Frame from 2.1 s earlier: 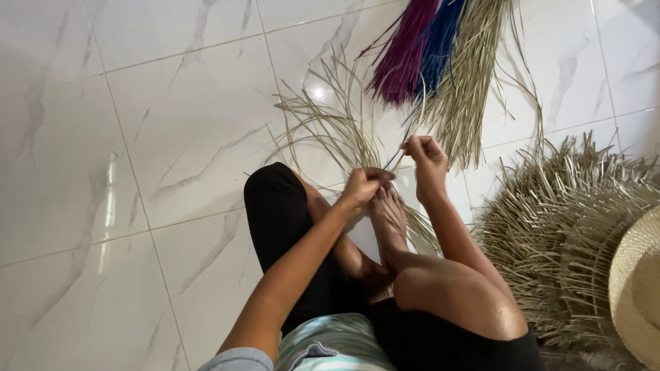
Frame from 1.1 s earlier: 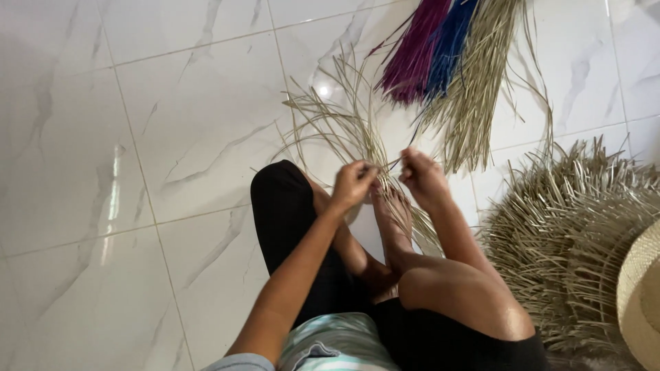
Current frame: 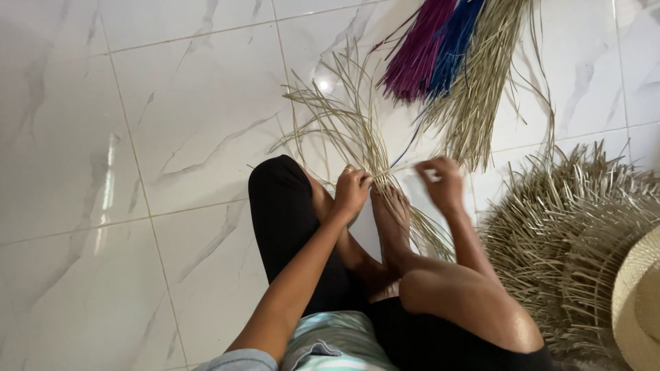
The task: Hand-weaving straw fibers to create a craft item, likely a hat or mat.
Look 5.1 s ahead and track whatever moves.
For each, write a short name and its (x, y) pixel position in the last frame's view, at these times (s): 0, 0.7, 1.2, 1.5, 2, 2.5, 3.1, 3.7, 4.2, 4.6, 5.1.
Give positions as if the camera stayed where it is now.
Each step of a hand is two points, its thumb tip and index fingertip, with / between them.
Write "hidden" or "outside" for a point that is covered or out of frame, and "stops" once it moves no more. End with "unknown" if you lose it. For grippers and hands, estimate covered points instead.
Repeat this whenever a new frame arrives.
right hand: (418, 169)/(420, 167) (397, 177)/(403, 175) (382, 175)/(386, 174) (375, 176)/(378, 172) (389, 200)/(387, 199) (382, 199)/(384, 198) (384, 181)/(382, 179) (380, 175)/(380, 174) (391, 195)/(387, 197) (384, 194)/(387, 194) (382, 197)/(386, 196)

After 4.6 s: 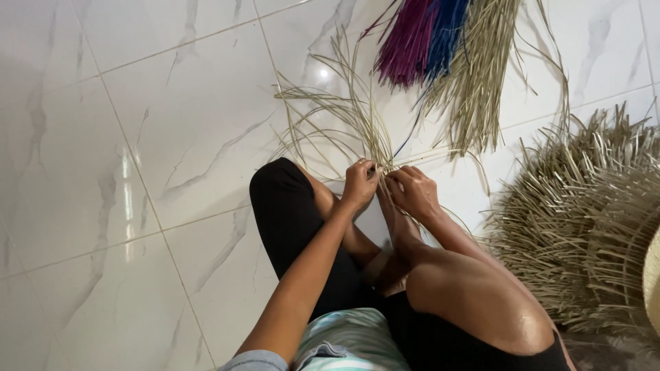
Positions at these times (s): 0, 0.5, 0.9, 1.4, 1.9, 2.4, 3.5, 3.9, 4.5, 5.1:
right hand: (390, 181)/(392, 180) (389, 183)/(393, 182) (391, 185)/(392, 182) (383, 163)/(386, 161) (384, 166)/(384, 162) (388, 169)/(384, 155) (390, 180)/(390, 180) (388, 163)/(387, 165) (390, 165)/(390, 160) (389, 168)/(390, 162)

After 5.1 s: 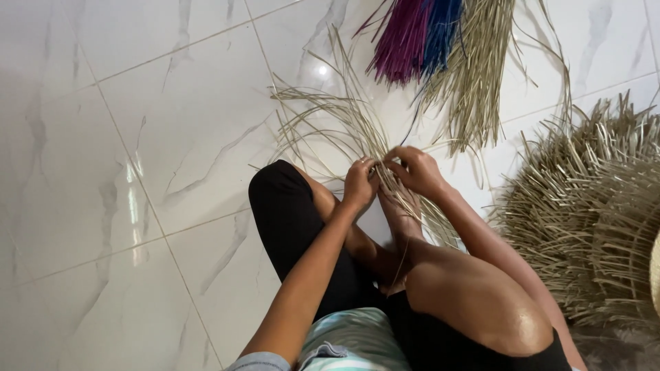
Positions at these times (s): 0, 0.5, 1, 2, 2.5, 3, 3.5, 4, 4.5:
left hand: (381, 170)/(380, 169) (385, 167)/(378, 170) (385, 170)/(384, 170) (386, 170)/(383, 170) (386, 170)/(387, 167) (392, 170)/(385, 169) (394, 157)/(384, 158) (344, 107)/(342, 116) (373, 158)/(372, 167)
right hand: (386, 167)/(387, 160) (393, 180)/(395, 179) (389, 167)/(389, 164) (396, 180)/(399, 179) (400, 158)/(398, 158) (399, 182)/(399, 185) (395, 187)/(392, 173) (432, 225)/(429, 220) (438, 185)/(447, 182)

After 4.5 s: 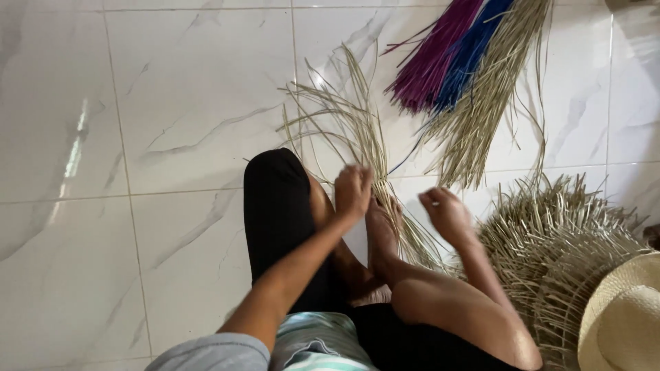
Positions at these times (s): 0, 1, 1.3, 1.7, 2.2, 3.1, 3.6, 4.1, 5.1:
partly woven straw piece: (377, 170) (387, 168) stops
single straw strand: hidden hidden hidden hidden (415, 191) (368, 187) (385, 153) (235, 96) (395, 161)
left hand: (369, 165)/(364, 174) (384, 180)/(379, 181) (379, 176)/(373, 176) (390, 185)/(382, 184) (410, 191)/(409, 193) (365, 194)/(361, 198) (313, 153)/(312, 149) (78, 57)/(92, 59) (382, 170)/(383, 173)
right hand: (416, 206)/(423, 206) (460, 216)/(450, 219) (466, 156)/(468, 158) (454, 140)/(458, 142) (427, 183)/(424, 189) (372, 193)/(379, 195) (459, 166)/(460, 165) (522, 176)/(520, 182) (410, 157)/(410, 155)

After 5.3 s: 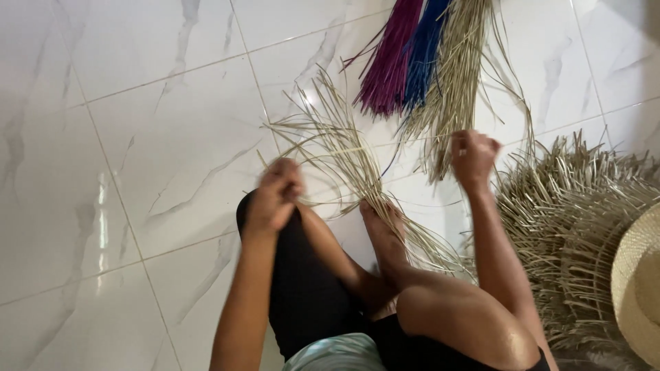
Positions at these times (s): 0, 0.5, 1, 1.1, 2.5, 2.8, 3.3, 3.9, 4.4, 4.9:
single straw strand: (373, 146) (381, 77) (385, 171) (384, 160) (374, 187) (375, 189) hidden hidden hidden hidden
left hand: (295, 171)/(288, 170) (338, 155)/(336, 151) (374, 174)/(374, 174) (341, 169)/(340, 169) (364, 196)/(362, 195) (364, 196)/(363, 194) (365, 194)/(365, 192) (364, 191)/(366, 190) (365, 192)/(366, 192) (364, 189)/(356, 189)
right hand: (454, 138)/(452, 139) (438, 137)/(432, 142) (421, 153)/(414, 161) (463, 141)/(455, 150) (382, 184)/(385, 180) (385, 183)/(392, 182) (380, 197)/(378, 190) (367, 190)/(371, 187) (371, 201)/(370, 197) (369, 187)/(372, 184)

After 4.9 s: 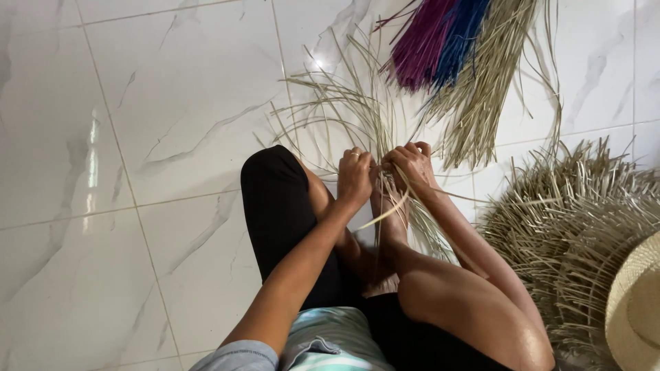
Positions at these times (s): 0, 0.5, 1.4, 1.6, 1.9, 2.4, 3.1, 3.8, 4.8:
left hand: (378, 167)/(371, 165) (383, 170)/(381, 171) (386, 169)/(385, 167) (385, 170)/(383, 168) (385, 169)/(384, 168) (389, 168)/(384, 168) (389, 171)/(382, 173) (389, 170)/(375, 176) (395, 170)/(377, 177)
right hand: (385, 165)/(388, 163) (385, 166)/(389, 161) (389, 174)/(394, 173) (393, 179)/(395, 177) (390, 168)/(397, 165) (397, 176)/(396, 175) (398, 168)/(403, 168) (386, 177)/(391, 198) (477, 189)/(474, 184)

